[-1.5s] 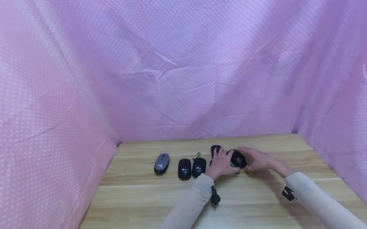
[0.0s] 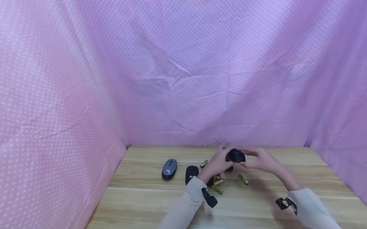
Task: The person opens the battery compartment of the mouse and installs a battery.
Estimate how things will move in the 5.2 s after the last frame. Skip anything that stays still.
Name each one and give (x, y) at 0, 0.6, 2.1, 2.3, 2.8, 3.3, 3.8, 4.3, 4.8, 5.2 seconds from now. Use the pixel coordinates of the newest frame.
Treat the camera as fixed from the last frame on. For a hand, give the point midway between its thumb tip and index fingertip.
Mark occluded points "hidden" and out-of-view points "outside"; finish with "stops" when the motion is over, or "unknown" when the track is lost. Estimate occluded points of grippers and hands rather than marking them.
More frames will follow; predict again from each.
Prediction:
black wireless mouse: (236, 156) (210, 156) (206, 161) (200, 156) (199, 155) stops
black battery cover: hidden (211, 149) (222, 145) (239, 149) (256, 171) stops
green and gold battery: (244, 179) (244, 179) (244, 179) (244, 179) (244, 179) (244, 179) (244, 179) (244, 179) (241, 177) (235, 165)
left hand: (237, 156) (211, 151) (206, 155) (200, 151) (198, 150) stops
right hand: (239, 158) (212, 148) (223, 145) (239, 149) (256, 172) (254, 173) (255, 173) (245, 171) (242, 181) (237, 168)

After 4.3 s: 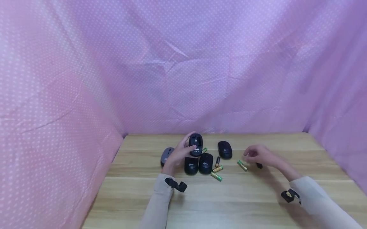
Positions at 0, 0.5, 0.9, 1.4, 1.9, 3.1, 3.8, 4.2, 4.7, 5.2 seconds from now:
black wireless mouse: (196, 144) (195, 142) (196, 145) (199, 145) (201, 145) (205, 144) (206, 145) stops
green and gold battery: (243, 165) (241, 166) (235, 155) (216, 139) (210, 140) (209, 141) (210, 143) stops
left hand: (194, 139) (193, 138) (195, 140) (197, 140) (200, 140) (204, 139) stops
right hand: (245, 160) (242, 171) (237, 158) (218, 140) (212, 138) stops

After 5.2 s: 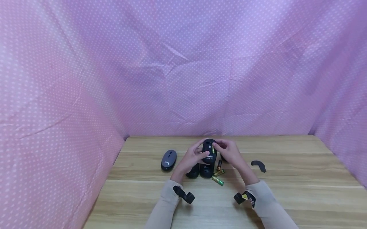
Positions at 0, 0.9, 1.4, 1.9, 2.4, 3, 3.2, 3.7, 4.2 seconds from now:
black wireless mouse: (209, 151) (207, 151) (205, 149) (203, 149) (202, 149) (201, 149) (201, 148) (204, 149) (206, 151)
black battery cover: (259, 165) (259, 165) (259, 165) (259, 165) (259, 165) (253, 165) (250, 165) (228, 150) (217, 138)
green and gold battery: (213, 149) (211, 148) (208, 147) (206, 146) (206, 145) (205, 145) (205, 145) (207, 146) (209, 147)
left hand: (208, 146) (205, 146) (203, 145) (201, 144) (200, 144) (198, 144) (199, 144) (201, 145) (203, 146)
right hand: (213, 144) (213, 145) (235, 151) (261, 163) (261, 167) (255, 167) (252, 167) (226, 150) (216, 139)

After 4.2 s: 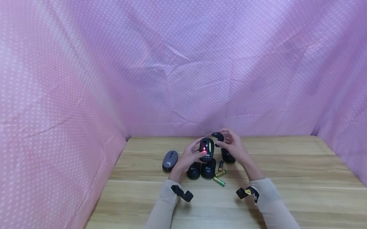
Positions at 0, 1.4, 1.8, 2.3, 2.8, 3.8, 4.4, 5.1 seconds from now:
black wireless mouse: (206, 150) (210, 152) (210, 152) (209, 151) (209, 150) (212, 152) (217, 151) (223, 147)
black battery cover: (217, 137) (212, 142) (211, 143) (210, 143) (209, 143) (212, 145) (218, 144) hidden
left hand: (204, 146) (208, 148) (207, 147) (207, 146) (207, 146) (207, 147) (212, 151) (219, 145)
right hand: (217, 138) (212, 142) (211, 143) (212, 146) (211, 147) (216, 150) (222, 153) (228, 148)

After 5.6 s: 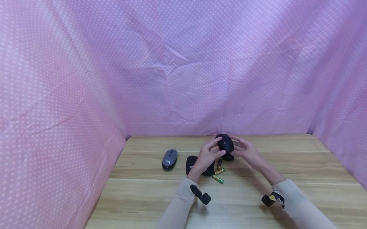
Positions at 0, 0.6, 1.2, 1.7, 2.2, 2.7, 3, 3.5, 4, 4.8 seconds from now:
black wireless mouse: (225, 144) (236, 146) (244, 150) (246, 152) (245, 153) (245, 152) (244, 153) (247, 156) (251, 161) (245, 153)
left hand: (224, 145) (236, 148) (243, 152) (246, 154) stops
right hand: (230, 145) (240, 148) (247, 152) (249, 155) (248, 156) (248, 156) (248, 157) (249, 158) (251, 163) (236, 154)

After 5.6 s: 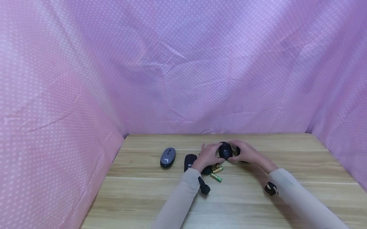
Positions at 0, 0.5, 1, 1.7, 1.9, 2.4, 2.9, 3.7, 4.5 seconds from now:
black wireless mouse: (225, 151) (226, 152) (228, 149) (222, 143) (218, 142) (212, 139) (212, 142) stops
left hand: (223, 152) (224, 153) (226, 151) (220, 145) (216, 143) (210, 138) (208, 136) stops
right hand: (227, 152) (228, 154) (230, 151) (225, 145) (221, 142) (216, 137) (213, 133) stops

